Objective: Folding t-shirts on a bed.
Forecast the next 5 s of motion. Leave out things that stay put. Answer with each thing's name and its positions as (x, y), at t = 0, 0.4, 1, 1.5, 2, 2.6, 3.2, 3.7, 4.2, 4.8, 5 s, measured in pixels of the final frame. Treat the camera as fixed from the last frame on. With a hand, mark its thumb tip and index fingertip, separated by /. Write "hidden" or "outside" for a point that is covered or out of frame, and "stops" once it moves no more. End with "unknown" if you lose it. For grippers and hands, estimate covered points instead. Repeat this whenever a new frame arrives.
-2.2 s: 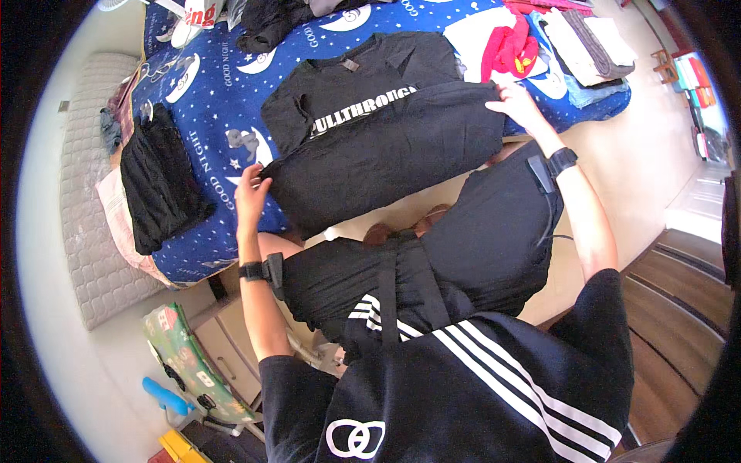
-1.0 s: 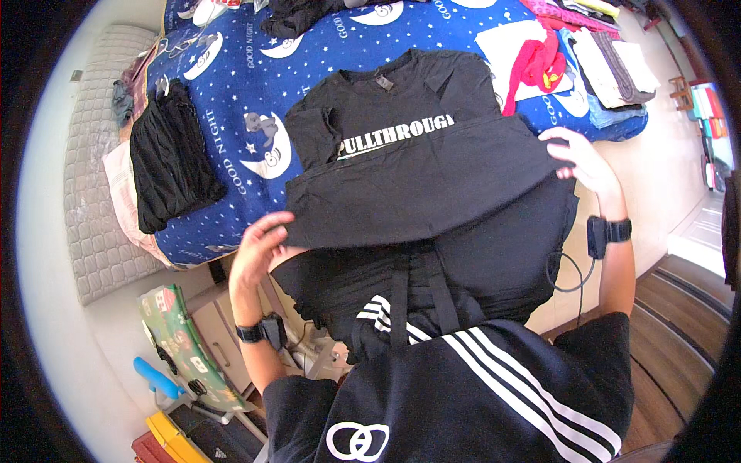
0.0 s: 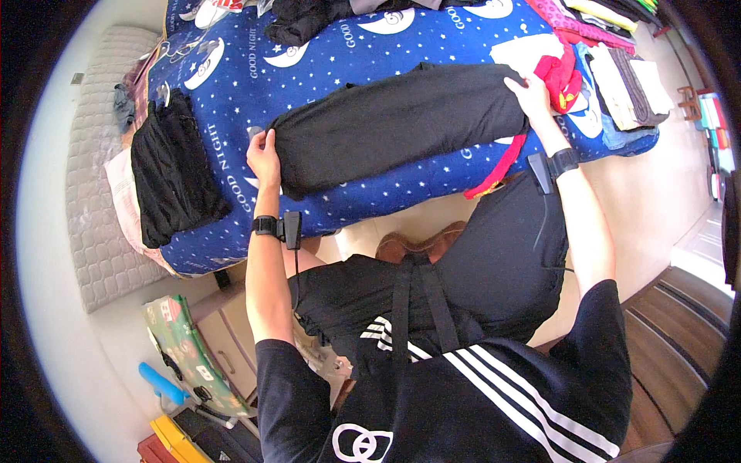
black t-shirt with white lettering: (396, 124) (399, 123) (395, 120) (395, 120) (395, 120) (380, 123) (381, 127) (381, 129) (381, 131) (383, 130) (387, 132)
left hand: (271, 131)/(267, 133) (280, 122)/(279, 126) (317, 126)/(297, 103) (339, 133)/(314, 115) (300, 168)/(278, 165) (280, 186)/(277, 185) (261, 198)/(273, 193) (275, 200)/(268, 196) (294, 197)/(288, 196) (294, 199)/(290, 194) (300, 220)/(295, 204)
right hand: (505, 80)/(516, 74) (492, 68)/(507, 60) (454, 78)/(460, 48) (433, 116)/(445, 86) (436, 140)/(441, 105) (484, 142)/(482, 103) (503, 134)/(504, 126) (512, 120)/(513, 117) (499, 125)/(508, 103) (504, 127)/(511, 101) (503, 126)/(508, 112)

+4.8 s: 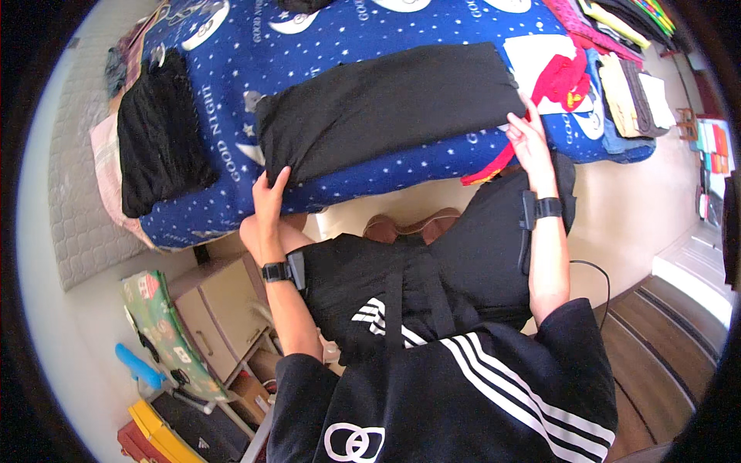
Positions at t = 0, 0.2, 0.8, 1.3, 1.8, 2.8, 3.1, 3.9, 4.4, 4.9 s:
left hand: (287, 170)/(282, 165) (291, 193)/(287, 176) (274, 196)/(270, 182) (270, 180)/(269, 177) (278, 187)/(274, 177) (276, 181)/(277, 175) (293, 189)/(284, 179) (265, 185)/(271, 183) (278, 178)/(267, 176) (277, 174)/(275, 177)
right hand: (512, 117)/(520, 94) (510, 116)/(515, 104) (506, 113)/(502, 114) (515, 108)/(512, 111) (504, 117)/(502, 113) (523, 112)/(522, 131) (519, 108)/(520, 128) (523, 108)/(519, 116) (527, 111)/(519, 115) (519, 120)/(525, 125)

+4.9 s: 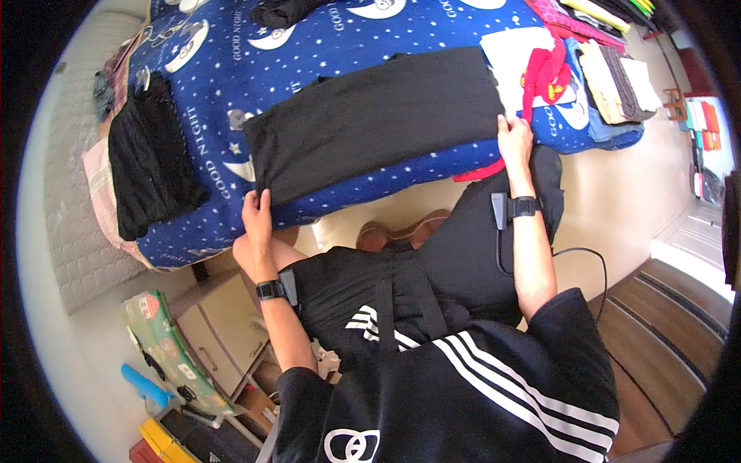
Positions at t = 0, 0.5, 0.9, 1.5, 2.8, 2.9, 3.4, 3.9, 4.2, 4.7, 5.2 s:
black t-shirt with white lettering: (374, 118) (371, 121) (373, 119) (385, 127) (354, 127) (352, 127) (355, 126) (367, 112) stops
left hand: (266, 190)/(263, 193) (275, 189)/(268, 179) (266, 180)/(273, 172) (275, 183)/(289, 177) (296, 148)/(311, 138) (314, 152)/(309, 137) (328, 148)/(310, 134) (324, 103)/(330, 99) (323, 107)/(328, 99) (323, 142)/(284, 118) (357, 144)/(332, 115)
right hand: (500, 117)/(508, 121) (489, 116)/(503, 117) (498, 113)/(516, 108) (510, 112)/(498, 117) (349, 199)/(320, 164) (357, 193)/(326, 157) (391, 156)/(369, 131) (360, 157)/(363, 143) (386, 130)/(385, 113) (367, 147)/(368, 115) (383, 166)/(386, 138)

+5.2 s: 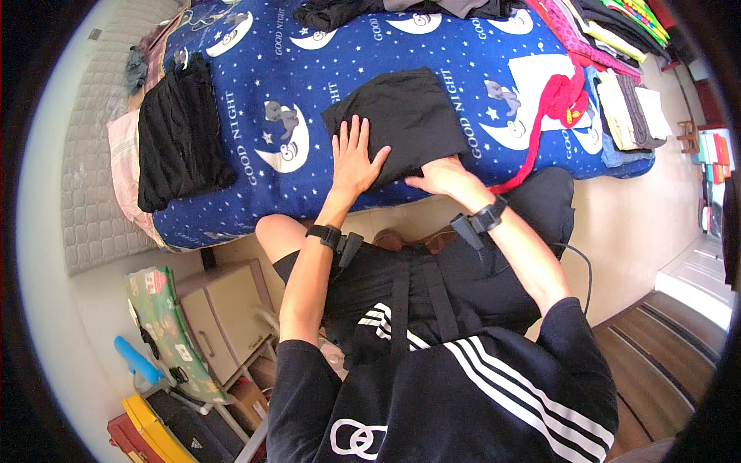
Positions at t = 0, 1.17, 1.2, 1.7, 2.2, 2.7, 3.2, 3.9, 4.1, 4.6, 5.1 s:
left hand: (386, 149)/(364, 119) (392, 136)/(372, 106) (392, 136)/(372, 106) (397, 127)/(388, 98) (404, 118)/(400, 91) (383, 133)/(367, 107) (374, 173)/(353, 146) (396, 171)/(382, 139) (399, 174)/(384, 139) unknown
right hand: (408, 172)/(413, 146) (401, 147)/(409, 107) (401, 147)/(408, 108) (401, 142)/(411, 102) (400, 143)/(407, 105) (400, 140)/(408, 104) (400, 139)/(409, 104) (397, 168)/(393, 133) (399, 172)/(393, 136) (398, 169)/(393, 134) (457, 114)/(467, 108)

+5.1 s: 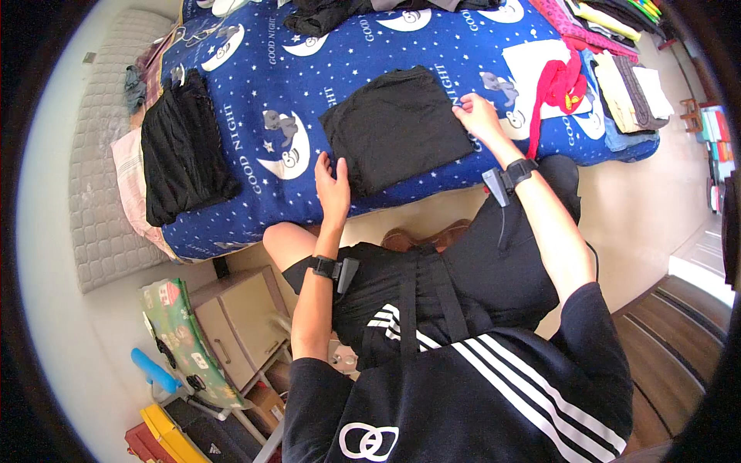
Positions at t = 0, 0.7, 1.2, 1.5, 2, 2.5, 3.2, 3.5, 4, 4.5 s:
black t-shirt with white lettering: (397, 127) (384, 132) (312, 117) (258, 139) (192, 195) (144, 167) (170, 164) (170, 154) stops
left hand: (342, 160)/(324, 152) (328, 158)/(338, 149) (313, 151)/(337, 135) (273, 195)/(298, 159) (181, 234)/(178, 215) (137, 221)/(121, 202) (190, 207)/(179, 183) (165, 152)/(155, 143) (187, 127)/(171, 117) (349, 117)/(321, 103)
right hand: (453, 109)/(462, 101) (422, 101)/(418, 96) (282, 101)/(282, 93) (216, 122)/(219, 110) (193, 119)/(194, 123) (131, 97)/(128, 103) (176, 133)/(185, 109) (238, 116)/(253, 97) (419, 107)/(423, 79) (412, 106)/(418, 79)

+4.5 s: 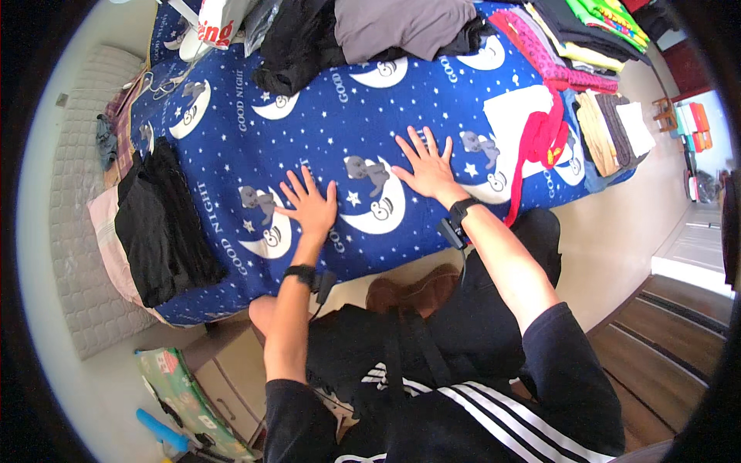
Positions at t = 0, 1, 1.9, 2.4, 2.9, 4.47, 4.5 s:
gray-brown t-shirt: (399, 25) (399, 25) (399, 25) (399, 25) (399, 25) (399, 204) (400, 204)
left hand: (332, 185)/(302, 169) (333, 186)/(307, 170) (334, 187)/(309, 171) (288, 183)/(269, 165) (285, 187)/(267, 167) (359, 221)/(339, 207) (361, 224)/(339, 211)
right hand: (396, 171)/(401, 139) (356, 177)/(369, 140) (344, 182)/(346, 149) (346, 183)/(347, 149) (345, 180)/(349, 149) (385, 295)/(394, 290) (388, 296)/(396, 291)

